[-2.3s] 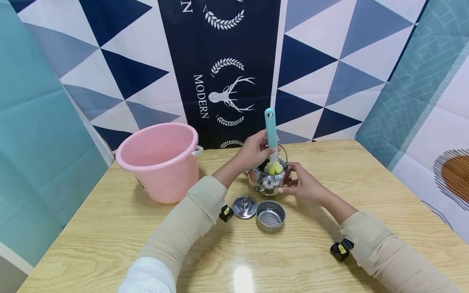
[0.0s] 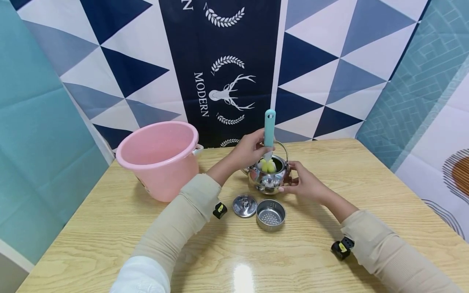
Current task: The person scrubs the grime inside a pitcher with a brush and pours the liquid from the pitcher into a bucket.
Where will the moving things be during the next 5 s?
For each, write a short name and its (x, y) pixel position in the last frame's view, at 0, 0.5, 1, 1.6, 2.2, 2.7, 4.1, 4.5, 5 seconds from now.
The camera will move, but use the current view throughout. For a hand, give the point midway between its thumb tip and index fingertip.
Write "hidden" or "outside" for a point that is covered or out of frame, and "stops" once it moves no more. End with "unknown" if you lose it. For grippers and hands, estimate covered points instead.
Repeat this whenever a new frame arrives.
teal-handled yellow sponge brush: (269, 146) (269, 143) (278, 146) (273, 146) (265, 144) (270, 142) (270, 135) (268, 129) (269, 123)
left hand: (281, 143) (281, 140) (289, 144) (284, 145) (277, 140) (282, 139) (283, 131) (281, 125) (283, 118)

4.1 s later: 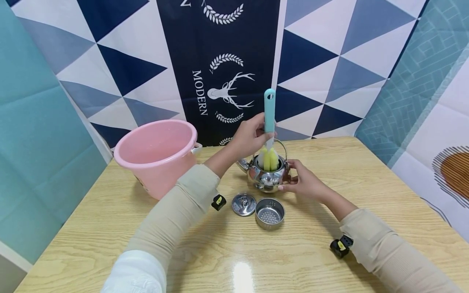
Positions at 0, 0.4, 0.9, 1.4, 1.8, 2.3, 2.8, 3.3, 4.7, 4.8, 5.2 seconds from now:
teal-handled yellow sponge brush: (270, 133) (268, 128) (269, 122) (268, 128) (257, 131) (231, 141) (206, 155) (194, 181) (207, 223) stops
left hand: (283, 129) (281, 122) (282, 115) (280, 122) (267, 125) (240, 135) (211, 147) (208, 179) (218, 226) stops

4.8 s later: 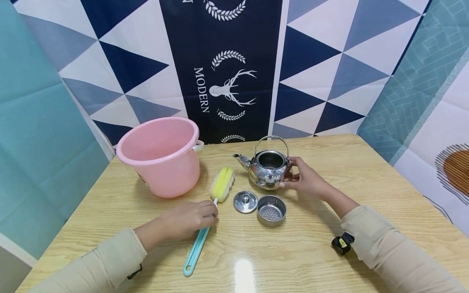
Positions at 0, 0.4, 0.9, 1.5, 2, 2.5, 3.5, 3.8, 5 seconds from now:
stainless steel teapot pitcher: (270, 170) (270, 170) (270, 171) (270, 171) (270, 171) (270, 170) (270, 163) (266, 156) (212, 121)
left hand: (219, 223) (221, 220) (242, 197) (251, 164) (254, 154) (257, 154) (253, 149) (250, 142) (195, 110)
right hand: (292, 170) (292, 171) (294, 168) (303, 158) (298, 157) (294, 159) (296, 150) (293, 143) (238, 108)

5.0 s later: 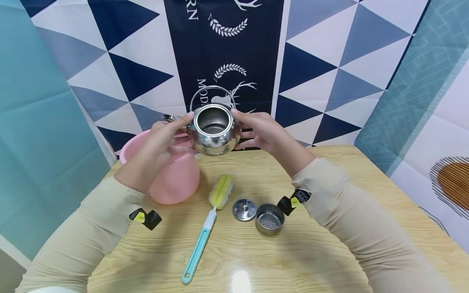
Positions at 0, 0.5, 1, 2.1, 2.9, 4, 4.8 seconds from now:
stainless steel teapot pitcher: (214, 129) (195, 123) (181, 117) (169, 104) (162, 99) stops
left hand: (199, 118) (178, 112) (165, 112) (150, 109) (144, 104) (140, 102) (140, 103)
right hand: (239, 117) (218, 111) (203, 112) (194, 100) (190, 94) stops

